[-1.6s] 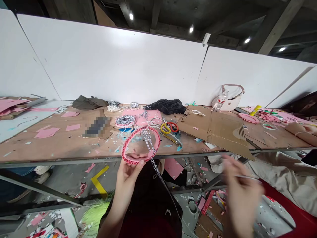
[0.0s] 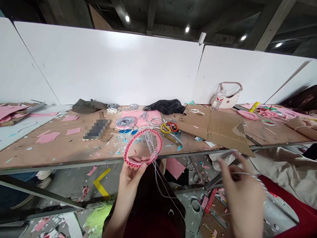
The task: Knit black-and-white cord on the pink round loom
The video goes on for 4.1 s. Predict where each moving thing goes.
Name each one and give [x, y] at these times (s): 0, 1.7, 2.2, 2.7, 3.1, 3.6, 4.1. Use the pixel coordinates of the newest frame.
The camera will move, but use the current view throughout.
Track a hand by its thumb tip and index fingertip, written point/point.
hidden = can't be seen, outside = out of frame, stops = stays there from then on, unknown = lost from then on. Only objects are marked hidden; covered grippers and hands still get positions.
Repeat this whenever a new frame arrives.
black-and-white cord: [156, 168] [154, 159] [157, 163] [161, 167] [160, 167] hidden hidden
left hand: [145, 164]/[142, 160] [144, 163]/[141, 162] [140, 160]/[136, 158] [149, 164]/[144, 161] [149, 164]/[145, 163] [140, 161]/[136, 157] [143, 163]/[139, 161]
right hand: [218, 160]/[220, 161] [150, 164]/[146, 169] unknown

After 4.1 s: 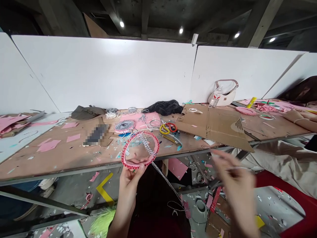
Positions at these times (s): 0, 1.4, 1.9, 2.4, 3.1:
pink round loom: [140, 149] [151, 150] [142, 148] [144, 149] [141, 148]
black-and-white cord: hidden [165, 164] [161, 161] [157, 158] [158, 169]
left hand: [143, 164]/[139, 163] [153, 166]/[151, 165] [146, 161]/[142, 161] [147, 163]/[144, 158] [139, 164]/[137, 161]

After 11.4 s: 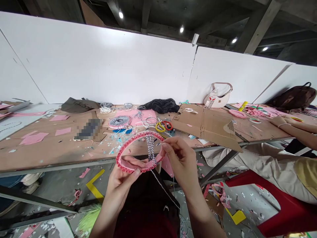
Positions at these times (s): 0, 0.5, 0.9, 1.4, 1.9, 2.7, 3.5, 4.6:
pink round loom: [142, 152] [142, 154] [142, 154] [143, 156] [145, 166] [151, 171] [138, 168] [125, 176]
black-and-white cord: [154, 171] [155, 169] [155, 168] [155, 170] [158, 178] [162, 185] [164, 177] [158, 195]
left hand: [139, 168]/[137, 164] [141, 171]/[138, 165] [142, 172]/[137, 166] [142, 174]/[140, 168] [136, 181]/[140, 174] [133, 183]/[144, 183] [133, 176]/[132, 170] [116, 184]/[112, 180]
right hand: [164, 144]/[162, 145] [163, 143]/[162, 143] [163, 143]/[161, 144] [167, 142]/[164, 137] [166, 153]/[163, 140] [169, 152]/[165, 154] [185, 171]/[185, 179] [231, 148]/[224, 148]

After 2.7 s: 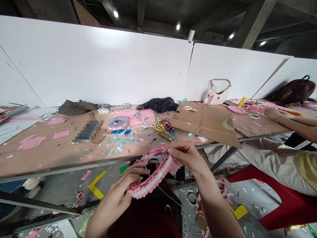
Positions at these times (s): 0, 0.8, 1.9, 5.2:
pink round loom: [150, 172] [138, 169] [124, 177] [137, 172]
black-and-white cord: [161, 185] [163, 177] [158, 195] hidden
left hand: [132, 184]/[143, 184] [132, 177]/[131, 170] [115, 186]/[110, 182] [122, 159]/[123, 166]
right hand: [168, 151]/[164, 153] [184, 171]/[184, 179] [230, 145]/[222, 146] unknown

